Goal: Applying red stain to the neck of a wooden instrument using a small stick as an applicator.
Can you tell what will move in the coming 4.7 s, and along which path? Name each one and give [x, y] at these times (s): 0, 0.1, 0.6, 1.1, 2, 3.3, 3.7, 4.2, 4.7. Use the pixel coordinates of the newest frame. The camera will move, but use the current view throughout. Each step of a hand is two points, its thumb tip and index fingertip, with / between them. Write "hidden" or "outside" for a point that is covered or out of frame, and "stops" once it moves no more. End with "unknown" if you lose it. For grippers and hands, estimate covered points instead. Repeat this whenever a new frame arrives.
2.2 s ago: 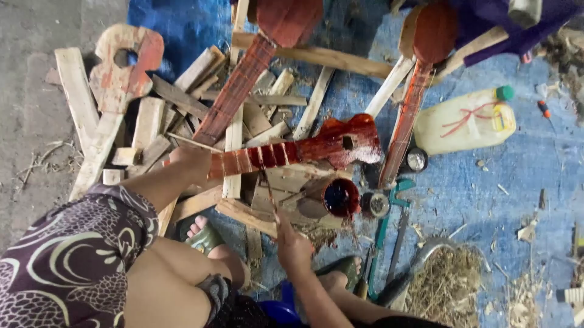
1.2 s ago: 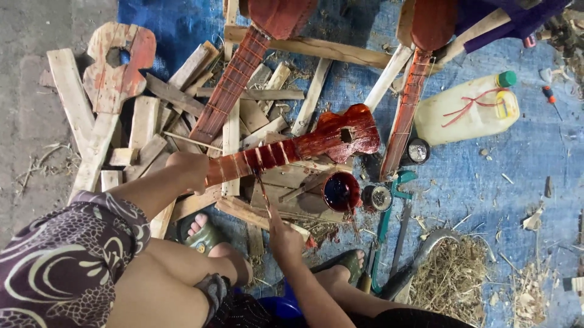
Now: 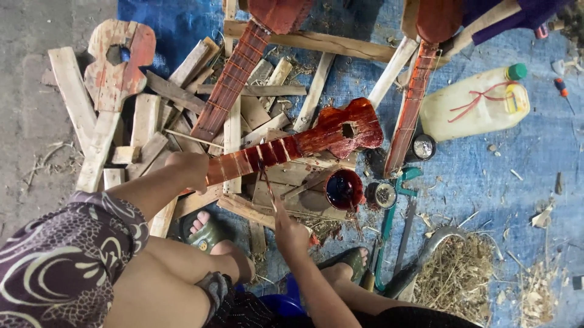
glossy red wooden ukulele: [297, 146] [298, 144] [299, 144] [298, 144] [298, 141] [324, 111] [320, 115] stops
thin applicator stick: [269, 188] [268, 192] [255, 177] [259, 188] [334, 220] [362, 220] [341, 207] [319, 201] [302, 193]
left hand: [202, 189]/[195, 180] [202, 190]/[195, 179] [204, 193]/[194, 184] [206, 193]/[195, 186] [231, 207]/[222, 178] [310, 186]/[297, 142] outside/[300, 299] [281, 295]/[275, 288] [277, 300]/[270, 291]
right hand: [278, 216]/[275, 197] [278, 222]/[276, 204] [265, 204]/[262, 186] [270, 214]/[264, 196] [341, 264]/[342, 238] [362, 255]/[364, 236] [341, 232]/[345, 213] [321, 226]/[324, 210] [301, 223]/[310, 207]

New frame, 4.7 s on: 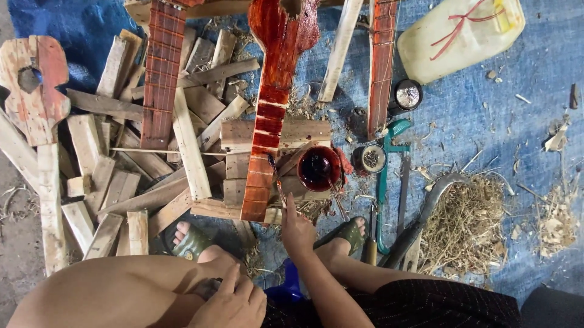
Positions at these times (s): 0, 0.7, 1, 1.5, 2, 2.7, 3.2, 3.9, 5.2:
right hand: [284, 213]/[290, 195] [286, 211]/[292, 210] [279, 210]/[285, 208] [282, 208]/[289, 210] [281, 214]/[287, 215] [284, 211]/[289, 213] [284, 214]/[289, 214] [274, 214]/[281, 215] [278, 215]/[284, 215]

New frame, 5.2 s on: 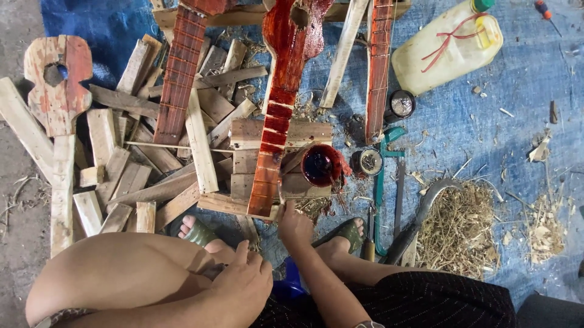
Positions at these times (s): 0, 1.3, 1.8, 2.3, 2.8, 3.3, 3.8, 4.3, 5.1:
thin applicator stick: [280, 182] [321, 188] [280, 180] [281, 183] [276, 182] [271, 179] [288, 182] [287, 180] [281, 181]
right hand: [281, 209]/[287, 210] [324, 210]/[328, 204] [286, 208]/[288, 198] [286, 208]/[289, 198] [281, 209]/[285, 198] [275, 207]/[282, 199] [289, 209]/[293, 203] [287, 206]/[292, 201] [281, 207]/[287, 196]

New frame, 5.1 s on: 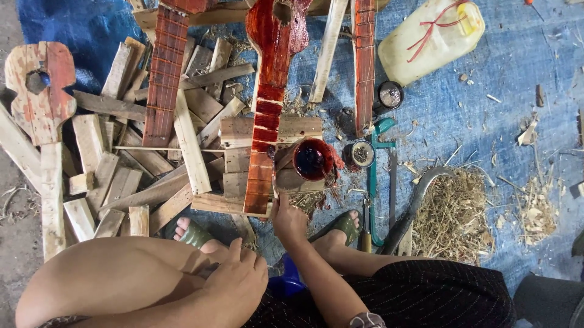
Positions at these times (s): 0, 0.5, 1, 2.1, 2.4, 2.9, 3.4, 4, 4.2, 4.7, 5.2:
thin applicator stick: [274, 177] [267, 177] [269, 173] [330, 188] [319, 182] [317, 182] [274, 183] [281, 184] [277, 183] [270, 178] [264, 175]
right hand: [275, 203]/[280, 192] [272, 203]/[277, 201] [275, 202]/[280, 195] [335, 208]/[336, 204] [327, 203]/[327, 206] [325, 201]/[327, 200] [285, 211]/[289, 204] [290, 209]/[294, 206] [286, 206]/[288, 203] [283, 203]/[287, 203] [278, 199]/[281, 198]

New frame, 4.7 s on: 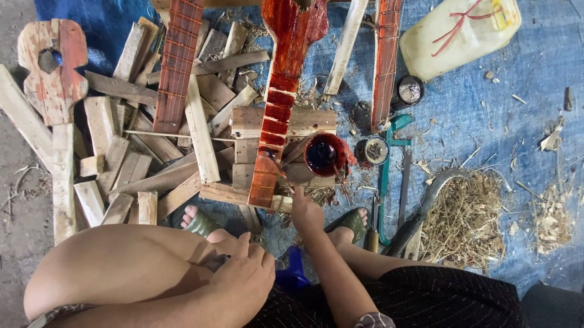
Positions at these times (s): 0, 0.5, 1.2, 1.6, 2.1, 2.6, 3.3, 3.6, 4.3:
right hand: [293, 198]/[297, 197] [288, 194]/[291, 193] [293, 201]/[296, 197] [295, 200]/[299, 197] [297, 198]/[300, 193] [293, 201]/[296, 200] [296, 200]/[298, 193] [297, 186]/[293, 213] [297, 203]/[295, 192]

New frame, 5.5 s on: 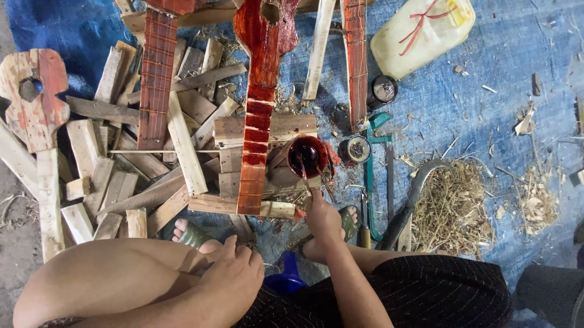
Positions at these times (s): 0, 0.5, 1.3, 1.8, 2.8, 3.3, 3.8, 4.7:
thin applicator stick: [305, 175] [307, 178] [258, 183] [261, 186] [259, 183] [256, 179] [276, 184] [262, 186]
right hand: [310, 200]/[314, 191] [312, 196]/[314, 188] [271, 209]/[273, 196] [273, 213]/[275, 202] [272, 210]/[274, 196] [271, 206]/[272, 193] [286, 208]/[288, 200] [275, 213]/[276, 202]

